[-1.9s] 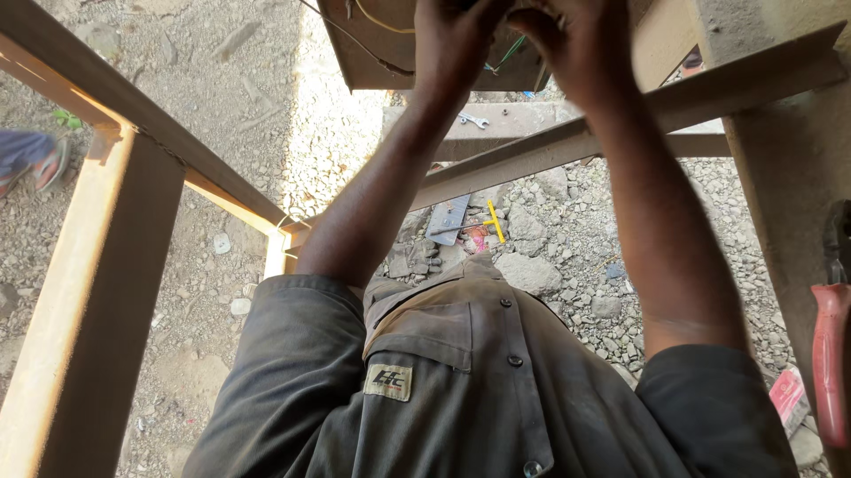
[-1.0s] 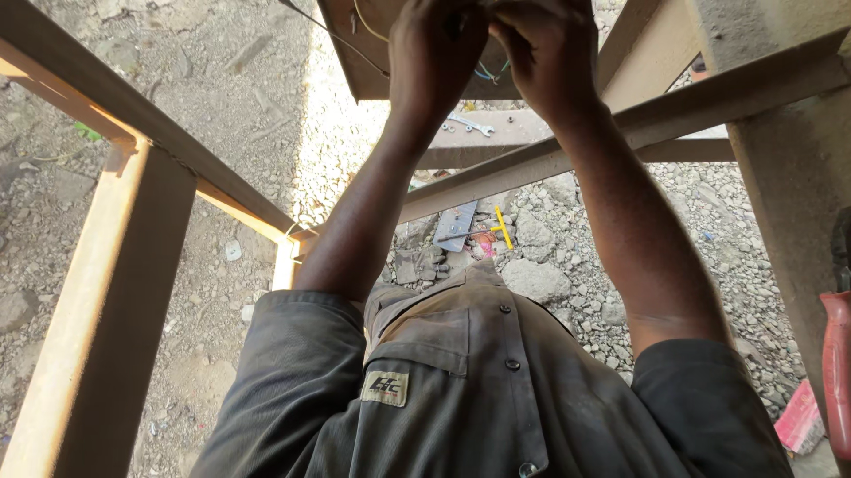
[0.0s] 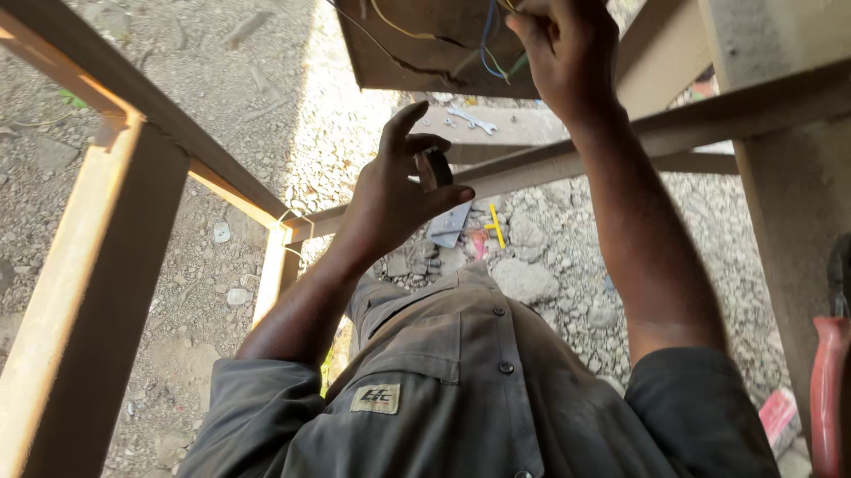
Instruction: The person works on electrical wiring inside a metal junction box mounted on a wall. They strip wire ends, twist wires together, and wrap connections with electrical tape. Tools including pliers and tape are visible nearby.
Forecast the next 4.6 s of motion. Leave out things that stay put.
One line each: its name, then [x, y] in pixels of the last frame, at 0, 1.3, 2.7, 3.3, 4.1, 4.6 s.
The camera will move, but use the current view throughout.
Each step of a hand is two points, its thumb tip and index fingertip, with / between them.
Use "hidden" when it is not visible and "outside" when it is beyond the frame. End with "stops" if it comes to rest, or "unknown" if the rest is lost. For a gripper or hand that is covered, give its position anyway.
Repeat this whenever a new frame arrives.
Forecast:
black electrical tape roll: [435, 169] [556, 354] outside [488, 27] [507, 45] outside
bunch of colored electrical wires: [500, 24] [503, 45] outside outside outside outside
left hand: [458, 201]/[412, 116] [534, 396]/[566, 386] outside outside outside outside/[508, 19]
right hand: [513, 14]/[522, 8] [531, 11]/[525, 30] [515, 15]/[527, 18] [517, 10]/[523, 16] [516, 21]/[531, 25] [544, 1]/outside

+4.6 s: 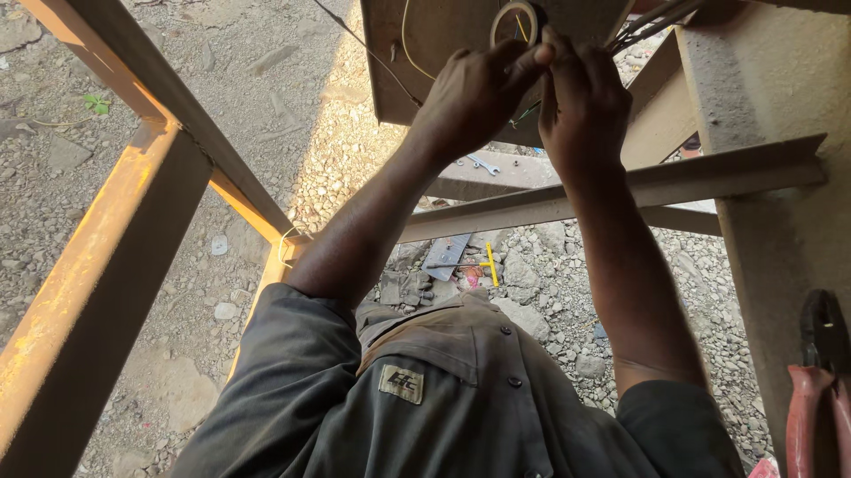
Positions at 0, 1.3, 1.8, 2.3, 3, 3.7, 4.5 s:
black electrical tape roll: [517, 28] [559, 146] hidden hidden hidden hidden hidden
bunch of colored electrical wires: [545, 46] hidden [539, 57] [530, 29] [540, 38] [534, 19] [540, 21]
left hand: [538, 60]/[516, 76] [558, 131]/[567, 117] [515, 120]/[510, 115] [530, 64]/[527, 54] [538, 63]/[537, 54] [555, 57]/[564, 38] [550, 46]/[534, 55]

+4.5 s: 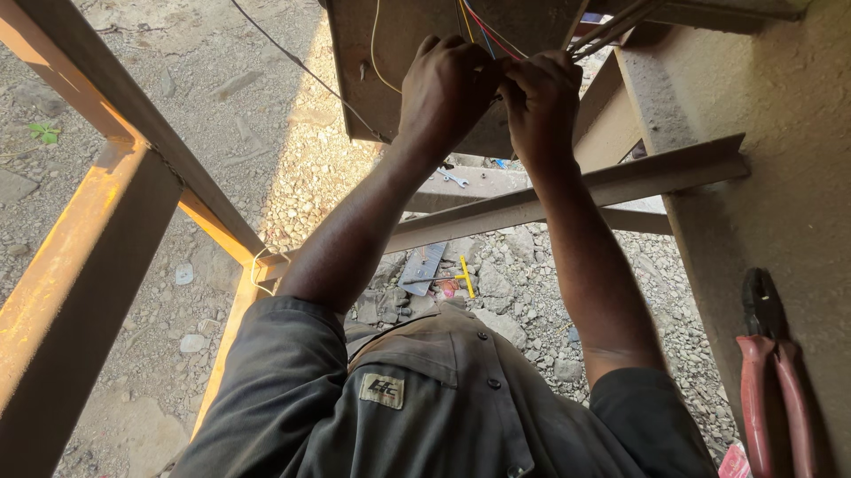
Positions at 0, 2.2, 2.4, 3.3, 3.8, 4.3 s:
black electrical tape roll: hidden hidden [478, 70] [470, 74] [473, 44] [496, 47]
bunch of colored electrical wires: [489, 40] [489, 87] [498, 70] [485, 50] [491, 68] [485, 79]
right hand: [494, 74]/[501, 70] [508, 76]/[512, 51] [502, 73]/[503, 63] [492, 66]/[499, 70] [501, 69]/[507, 74] [496, 82]/[502, 77]

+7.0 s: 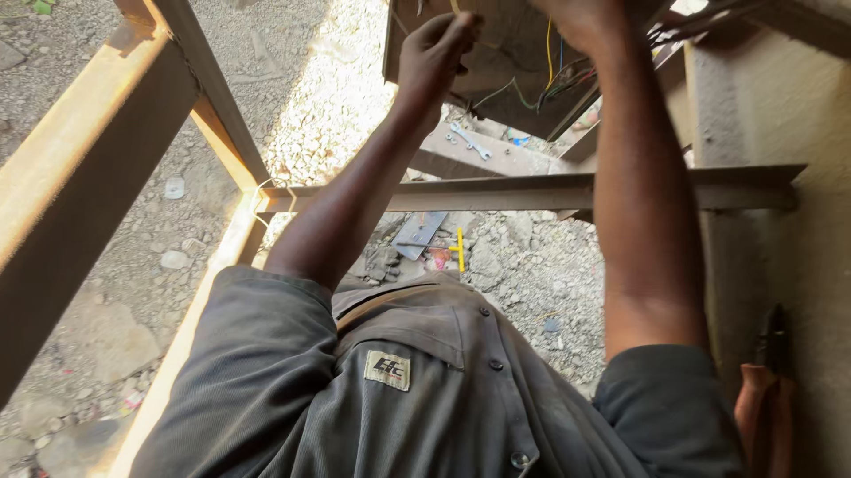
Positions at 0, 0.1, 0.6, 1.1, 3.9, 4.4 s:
black electrical tape roll: hidden hidden hidden [456, 260] [487, 17] [530, 8]
bunch of colored electrical wires: [548, 53] [547, 43] outside outside hidden outside
left hand: [468, 21]/[479, 21] [511, 10]/[512, 25] outside/[518, 2] [475, 291]/[476, 248] [513, 25]/[510, 3] [528, 25]/[530, 15]
right hand: [552, 4]/[546, 1] [551, 6]/[543, 3] outside outside unknown

